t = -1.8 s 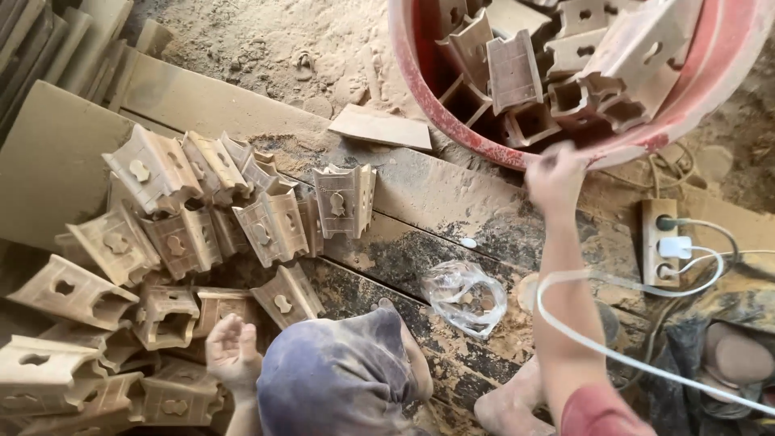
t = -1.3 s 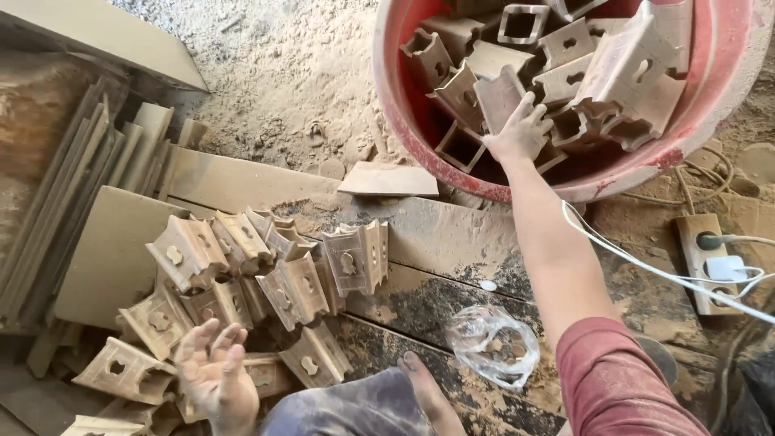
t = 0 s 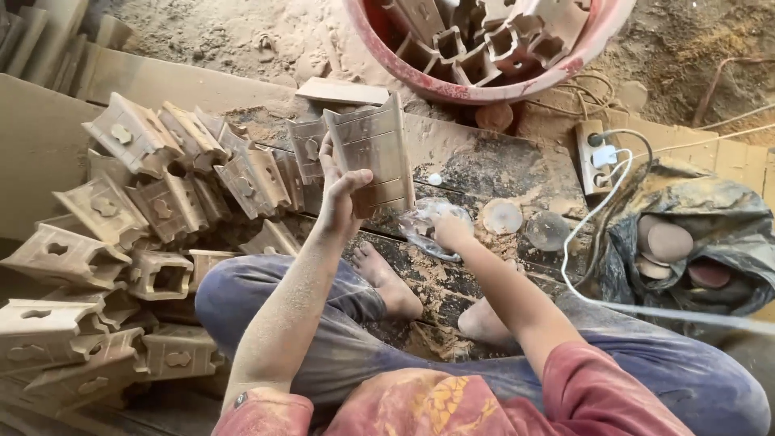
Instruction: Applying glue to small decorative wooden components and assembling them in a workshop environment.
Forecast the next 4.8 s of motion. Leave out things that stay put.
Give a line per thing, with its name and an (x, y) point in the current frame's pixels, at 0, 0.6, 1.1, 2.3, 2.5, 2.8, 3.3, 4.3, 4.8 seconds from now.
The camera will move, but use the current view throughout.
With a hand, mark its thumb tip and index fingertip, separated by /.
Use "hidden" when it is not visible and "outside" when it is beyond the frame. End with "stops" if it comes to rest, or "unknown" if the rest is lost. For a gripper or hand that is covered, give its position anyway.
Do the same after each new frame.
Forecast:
carved wooden holder: (371, 157) (366, 157) (374, 166) (385, 173) (386, 173) (385, 174) (386, 178) (374, 166) (359, 170)
small wooden ornament: hidden hidden (396, 169) (390, 181) (391, 181) (391, 181) (393, 184) (382, 174) (371, 176)
white glue bottle: (435, 179) (435, 179) hidden hidden hidden hidden hidden (443, 130) (410, 159)
left hand: (365, 167)/(335, 128) (366, 169)/(326, 134) (373, 172)/(341, 141) (389, 184)/(350, 128) (392, 185)/(352, 128) (393, 185)/(355, 130) (393, 185)/(356, 138) (380, 179)/(350, 158) (370, 183)/(338, 163)
right hand: (433, 234)/(437, 229) (440, 225)/(445, 224) (401, 179)/(411, 171) (397, 202)/(398, 171) (399, 201)/(400, 171) (398, 200)/(399, 171) (462, 152)/(468, 120) (431, 143)/(440, 128) (431, 152)/(425, 145)

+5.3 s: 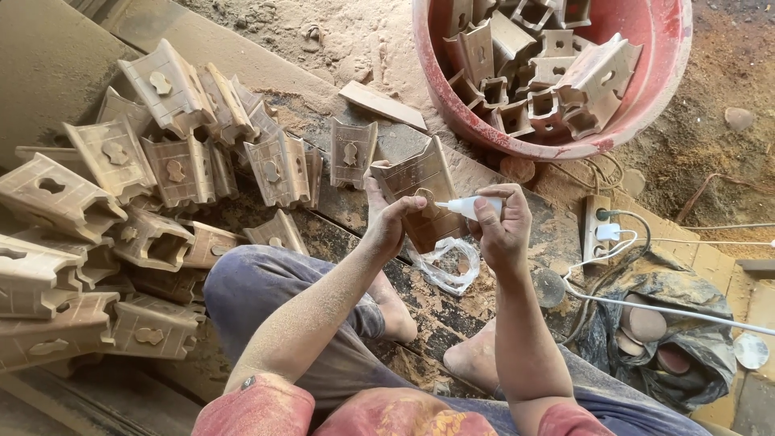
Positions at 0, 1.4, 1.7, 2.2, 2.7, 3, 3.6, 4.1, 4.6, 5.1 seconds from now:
carved wooden holder: (419, 194) (428, 201) (427, 201) (429, 202) (431, 203) (431, 204) (345, 159) (196, 248) (240, 318) (240, 302)
small wooden ornament: (425, 202) (431, 209) (431, 210) (431, 210) (432, 210) (433, 212) (347, 163) (202, 250) (243, 318) (234, 308)
white glue bottle: (472, 207) (479, 211) (478, 212) (478, 212) (496, 206) (507, 200) (546, 166) (487, 167) (455, 191) (448, 201)
left hand: (431, 200)/(393, 166) (431, 210)/(403, 185) (429, 206)/(401, 178) (428, 208)/(400, 180) (429, 205)/(403, 177) (423, 203)/(421, 184) (333, 166)/(332, 125) (176, 254)/(173, 235) (222, 312)/(214, 307) (209, 303)/(212, 299)
right hand: (481, 196)/(481, 196) (482, 201)/(485, 202) (470, 204)/(473, 202) (469, 201)/(473, 202) (509, 195)/(512, 197) (525, 196)/(528, 193) (548, 173)/(558, 168) (485, 171)/(496, 166) (449, 197)/(457, 187) (458, 208)/(464, 191)

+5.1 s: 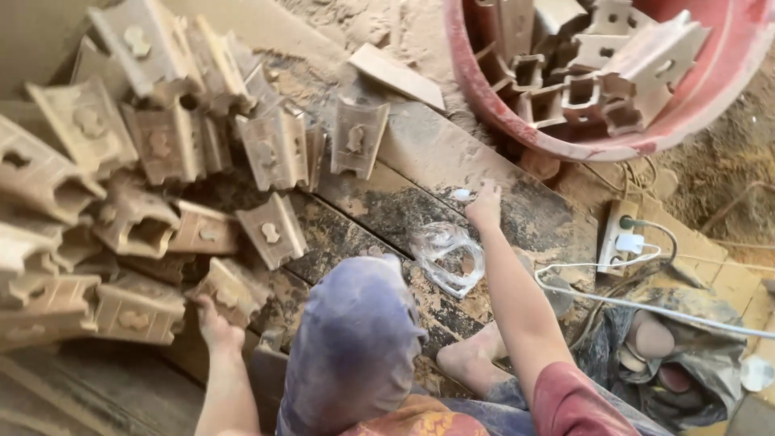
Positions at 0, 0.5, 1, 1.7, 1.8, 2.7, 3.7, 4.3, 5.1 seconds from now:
carved wooden holder: (545, 107) (553, 93) (559, 87) (598, 150) (572, 175) (451, 153) (480, 218) (499, 225) (488, 211)
small wooden ornament: hidden hidden hidden hidden hidden hidden (528, 235) (510, 236) (490, 220)
right hand: (471, 203)/(480, 184) (526, 91)/(546, 88) (545, 104)/(548, 106) (642, 162)/(623, 173) (631, 191)/(609, 167) (468, 258)/(464, 257) (528, 251)/(545, 235) (498, 257)/(518, 238) (482, 246)/(517, 231)

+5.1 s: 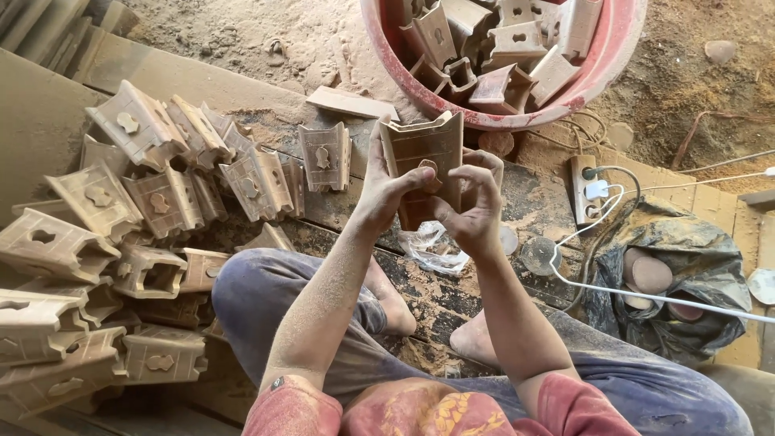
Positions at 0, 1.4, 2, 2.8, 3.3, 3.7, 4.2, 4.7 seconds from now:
white glue bottle: hidden hidden hidden hidden (431, 190) (467, 147) (463, 166) (465, 177)
carved wooden holder: (424, 167) (424, 169) (428, 170) (400, 162) (396, 152) (396, 154) (399, 166) (406, 172)
small wooden ornament: (429, 174) (426, 177) (430, 180) (405, 168) (399, 159) (400, 161) (404, 171) (411, 177)
left hand: (436, 174)/(388, 114) (428, 177)/(384, 116) (431, 177)/(389, 114) (416, 169)/(363, 118) (404, 155)/(360, 123) (400, 154)/(368, 125) (410, 172)/(376, 143) (415, 176)/(379, 147)
right hand: (427, 197)/(450, 175) (422, 193)/(435, 180) (439, 188)/(474, 157) (479, 173)/(488, 150) (428, 192)/(431, 185) (452, 156)/(458, 139) (479, 165)/(481, 155) (473, 170)/(473, 168)

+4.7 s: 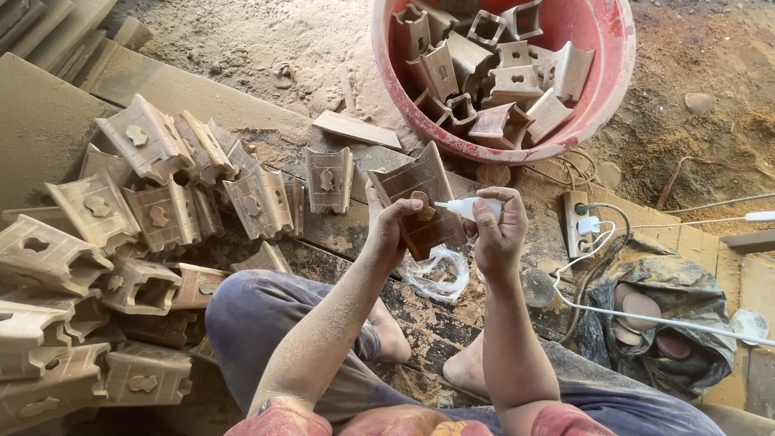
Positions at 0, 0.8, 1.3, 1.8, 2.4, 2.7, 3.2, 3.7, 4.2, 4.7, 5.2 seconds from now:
left hand: (427, 206)/(391, 175) (427, 206)/(395, 178) (428, 208)/(401, 183) (429, 211)/(401, 184) (430, 216)/(402, 189) (431, 214)/(402, 186) (429, 212)/(403, 187) (427, 206)/(402, 183) (428, 208)/(410, 188) (427, 205)/(405, 177) (434, 205)/(400, 185)
right hand: (480, 203)/(480, 201) (469, 203)/(473, 202) (471, 204)/(476, 205) (475, 205)/(480, 204) (475, 204)/(478, 205) (479, 202)/(480, 203) (477, 205)/(481, 206) (492, 204)/(497, 207) (495, 202)/(503, 204) (495, 203)/(502, 205) (498, 190)/(504, 187)

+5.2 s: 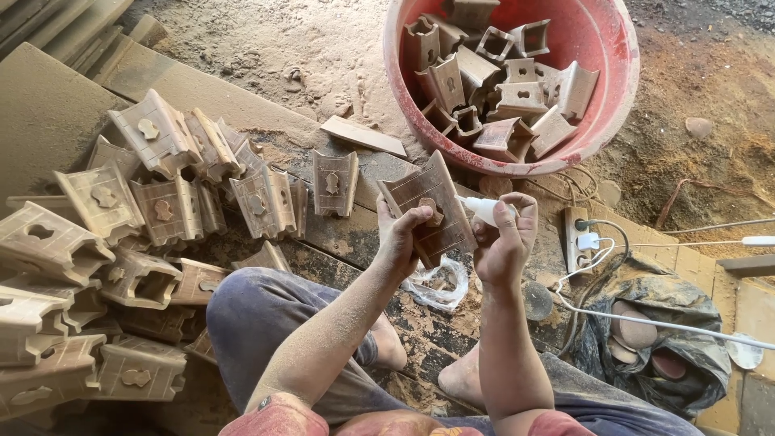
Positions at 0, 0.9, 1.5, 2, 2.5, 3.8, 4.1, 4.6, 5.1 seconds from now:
white glue bottle: (487, 210) (505, 187) (490, 199) (450, 221) (457, 229) (468, 229) stops
carved wooden holder: (426, 210) (300, 183) (225, 333) (204, 335) (200, 339) hidden (222, 323) stops
small wooden ornament: (430, 212) (293, 189) (221, 336) (202, 337) (201, 343) hidden hidden hidden hidden
carved wooden holder: (505, 139) (505, 139) (505, 139) (505, 139) (505, 139) (487, 157) (467, 203) (413, 185) (409, 189)
left hand: (438, 212)/(406, 190) (253, 176)/(292, 187) (189, 331)/(190, 328) (178, 322)/(178, 325) (171, 340)/(169, 334) (492, 228)/(475, 130) (482, 215)/(452, 151) (429, 181)/(385, 150) (429, 183)/(385, 152)
right hand: (502, 200)/(508, 198) (515, 189)/(531, 171) (487, 195)/(508, 178) (443, 224)/(452, 216) (452, 232)/(457, 231) (516, 166)/(521, 169) (519, 227)/(516, 212) (414, 285)/(414, 281) (427, 286)/(428, 264)

